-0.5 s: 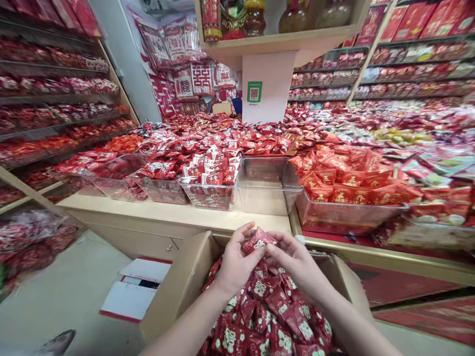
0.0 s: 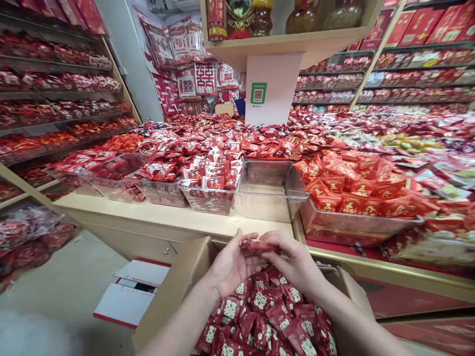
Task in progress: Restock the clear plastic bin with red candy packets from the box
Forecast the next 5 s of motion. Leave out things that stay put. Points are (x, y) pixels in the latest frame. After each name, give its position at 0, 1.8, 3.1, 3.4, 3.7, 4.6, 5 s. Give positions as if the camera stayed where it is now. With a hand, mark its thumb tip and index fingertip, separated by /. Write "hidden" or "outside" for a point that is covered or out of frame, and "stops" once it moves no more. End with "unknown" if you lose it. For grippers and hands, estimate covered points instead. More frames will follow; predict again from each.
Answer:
dark red candy packet: (255, 246) (255, 210) stops
dark red candy packet: hidden hidden hidden hidden (265, 266) (274, 186) (273, 196)
left hand: (249, 235)/(258, 233) (225, 260)/(227, 259) (235, 272)/(238, 260) (237, 280)/(240, 263) (242, 271)/(241, 259) (253, 257)/(244, 252) (252, 265)/(248, 261)
right hand: (267, 253)/(260, 245) (255, 203)/(260, 201) (267, 276)/(262, 276) (262, 281)/(264, 273) (269, 264)/(274, 263) (275, 183)/(281, 179) (274, 208)/(275, 204)

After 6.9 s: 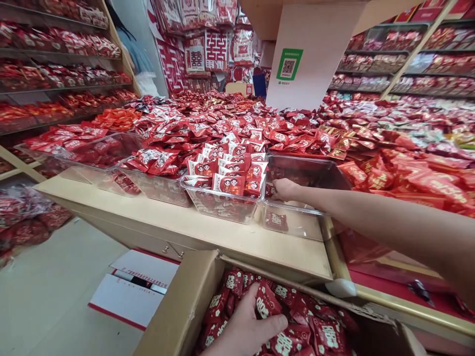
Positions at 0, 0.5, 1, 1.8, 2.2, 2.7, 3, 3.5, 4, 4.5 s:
dark red candy packet: (266, 301) (259, 280) (295, 300) (293, 192) (274, 194) (273, 193) (276, 204) stops
left hand: (286, 319)/(274, 285) (278, 297)/(265, 275) (318, 339)/(295, 274) (248, 228)/(247, 231) (246, 227)/(244, 230) (245, 227)/(244, 230) (245, 227)/(244, 231) (246, 228)/(243, 230) (259, 235)/(256, 226) outside/(310, 316)
right hand: (274, 200)/(276, 193) (283, 173)/(284, 169) (319, 320)/(303, 285) (302, 194)/(293, 188) (286, 203)/(282, 199) (280, 202)/(279, 202) (274, 221)/(278, 220) (287, 175)/(289, 176) outside/(292, 328) outside/(295, 343)

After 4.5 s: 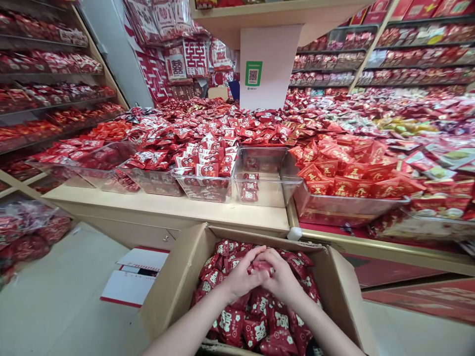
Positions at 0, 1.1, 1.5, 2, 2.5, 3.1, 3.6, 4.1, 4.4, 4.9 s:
dark red candy packet: (260, 267) (270, 266) (273, 207) (266, 179) stops
dark red candy packet: hidden hidden hidden hidden hidden (238, 249) (253, 257) (253, 256) (247, 267) (251, 181)
left hand: (267, 277)/(266, 250) (264, 266)/(263, 265) (252, 261)/(254, 261) (257, 272)/(260, 271) (259, 274)/(263, 272) (242, 250)/(237, 236) (249, 252)/(249, 247) (252, 259)/(248, 245) (255, 280)/(254, 250) (241, 256)/(249, 252)
right hand: (259, 273)/(256, 267) (276, 251)/(282, 263) (280, 208)/(278, 197) (272, 175)/(271, 175) unknown

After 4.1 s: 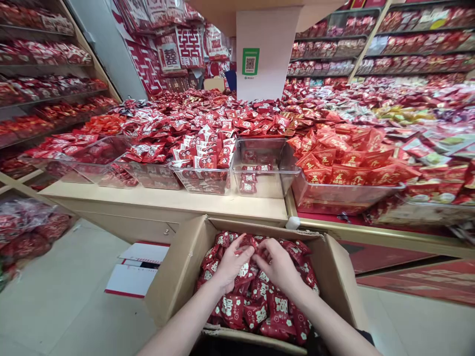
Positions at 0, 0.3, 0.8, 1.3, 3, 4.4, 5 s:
dark red candy packet: (252, 245) (246, 255) (249, 172) hidden (265, 179) stops
dark red candy packet: hidden hidden (233, 269) (239, 271) (239, 265) (270, 152) (266, 187)
left hand: (251, 247)/(247, 235) (254, 267)/(253, 239) (240, 244)/(248, 241) (247, 249)/(249, 249) (244, 247)/(244, 245) (238, 253)/(240, 249) (229, 253)/(235, 249)
right hand: (258, 256)/(258, 253) (268, 273)/(241, 257) (248, 177)/(245, 168) (265, 183)/(265, 177) (256, 167)/(261, 163) (270, 159)/(269, 148) unknown

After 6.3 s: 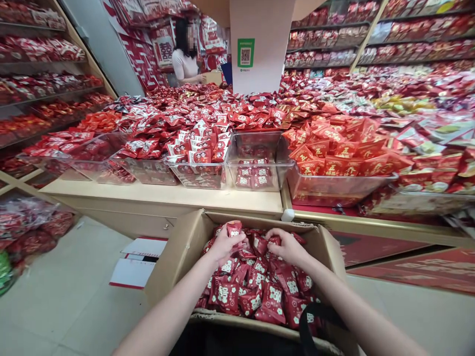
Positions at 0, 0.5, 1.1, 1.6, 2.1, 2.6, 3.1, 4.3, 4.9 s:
dark red candy packet: (272, 242) (260, 241) (252, 242) (258, 236) (252, 242) (254, 140) hidden (242, 161) (242, 161)
dark red candy packet: (234, 230) (245, 244) (237, 238) (239, 239) (240, 259) (236, 248) (237, 241) (240, 227) (247, 238)
left hand: (247, 233)/(241, 225) (258, 249)/(252, 233) (245, 238)/(238, 225) (243, 235)/(242, 230) (248, 238)/(248, 234) (241, 239)/(235, 229) (242, 241)/(238, 235) (239, 224)/(237, 214) (248, 231)/(251, 231)
right hand: (271, 247)/(267, 240) (259, 248)/(256, 227) (255, 248)/(256, 239) (262, 240)/(262, 234) (255, 246)/(255, 235) (266, 154)/(265, 144) unknown

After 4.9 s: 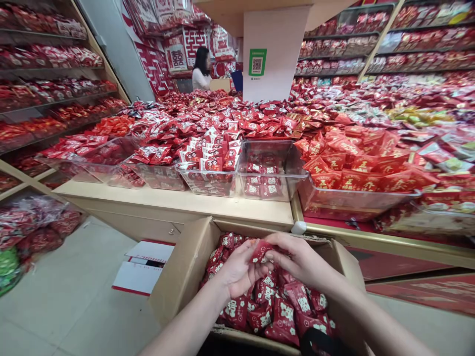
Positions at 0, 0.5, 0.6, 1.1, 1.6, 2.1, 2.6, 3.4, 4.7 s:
dark red candy packet: (261, 251) (262, 238) (261, 234) (269, 156) (249, 169) (251, 170) (249, 171) (248, 170) hidden
left hand: (261, 244)/(264, 244) (258, 238)/(263, 239) (257, 236)/(261, 235) (249, 237)/(248, 237) (253, 253)/(253, 253) (252, 253)/(254, 253) (253, 256)/(255, 255) (253, 259)/(255, 258) (253, 260)/(255, 259)
right hand: (271, 256)/(261, 243) (270, 234)/(267, 233) (272, 232)/(267, 227) (269, 168)/(270, 164) (251, 178)/(252, 174) (252, 181)/(257, 172) (253, 185)/(255, 177) (247, 180)/(250, 175) unknown

